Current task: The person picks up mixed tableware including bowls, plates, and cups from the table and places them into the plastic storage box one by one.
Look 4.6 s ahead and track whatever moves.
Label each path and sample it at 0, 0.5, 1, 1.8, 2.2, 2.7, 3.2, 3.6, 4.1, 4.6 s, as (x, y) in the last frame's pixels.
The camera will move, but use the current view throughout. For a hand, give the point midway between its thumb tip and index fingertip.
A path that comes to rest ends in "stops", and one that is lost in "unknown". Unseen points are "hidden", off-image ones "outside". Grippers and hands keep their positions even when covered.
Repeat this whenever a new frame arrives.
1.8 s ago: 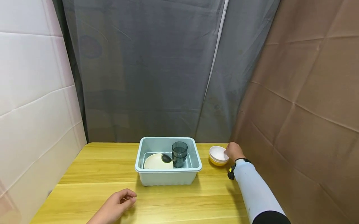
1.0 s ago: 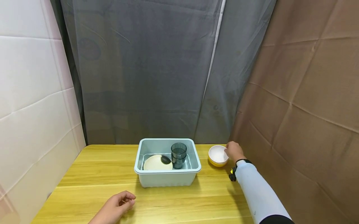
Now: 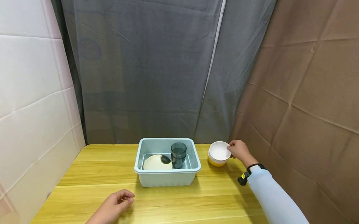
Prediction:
white bowl: (220, 151) (222, 159) (222, 169) (207, 181) (195, 186) (182, 189) (171, 191) (168, 192) (163, 192) (161, 194)
left hand: (138, 198) (138, 196) (139, 195) (141, 193) (144, 194) (147, 193) (154, 192) (157, 188) (157, 189) (155, 190)
right hand: (232, 149) (235, 156) (234, 165) (218, 177) (206, 181) (194, 184) (184, 186) (180, 188) (176, 188) (174, 190)

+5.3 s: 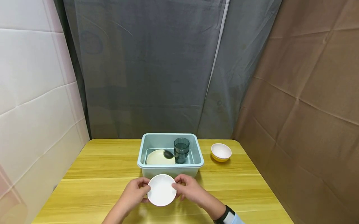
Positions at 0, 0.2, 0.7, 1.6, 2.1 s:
white bowl: (162, 190) (159, 190) (155, 179) (160, 147) (160, 142)
left hand: (155, 187) (153, 186) (149, 173) (155, 142) (156, 139)
right hand: (177, 185) (181, 182) (189, 186) (193, 191) (193, 194)

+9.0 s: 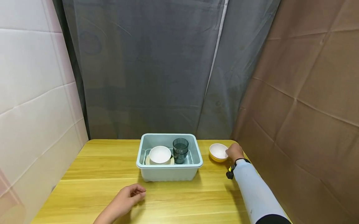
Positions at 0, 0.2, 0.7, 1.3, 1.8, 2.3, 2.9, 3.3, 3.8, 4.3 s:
white bowl: (219, 151) (219, 151) (219, 151) (220, 151) (222, 148) (224, 152) (224, 159) (219, 168) (207, 176) (190, 183)
left hand: (149, 194) (149, 194) (149, 194) (149, 194) (148, 193) (147, 192) (146, 190) (146, 189) (148, 187) (153, 186)
right hand: (233, 153) (233, 152) (232, 151) (232, 150) (235, 146) (238, 151) (237, 158) (231, 165) (218, 171) (201, 177)

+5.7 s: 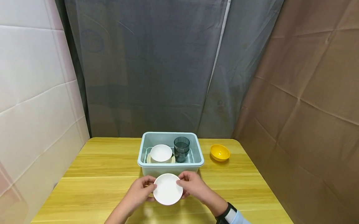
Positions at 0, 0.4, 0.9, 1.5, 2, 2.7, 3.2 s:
white bowl: (168, 189) (165, 191) (161, 191) (155, 180) (153, 158) (157, 142) hidden
left hand: (162, 185) (158, 186) (155, 186) (149, 173) (149, 153) (153, 138) unknown
right hand: (180, 183) (177, 184) (179, 185) (185, 190) (187, 193) (189, 196) unknown

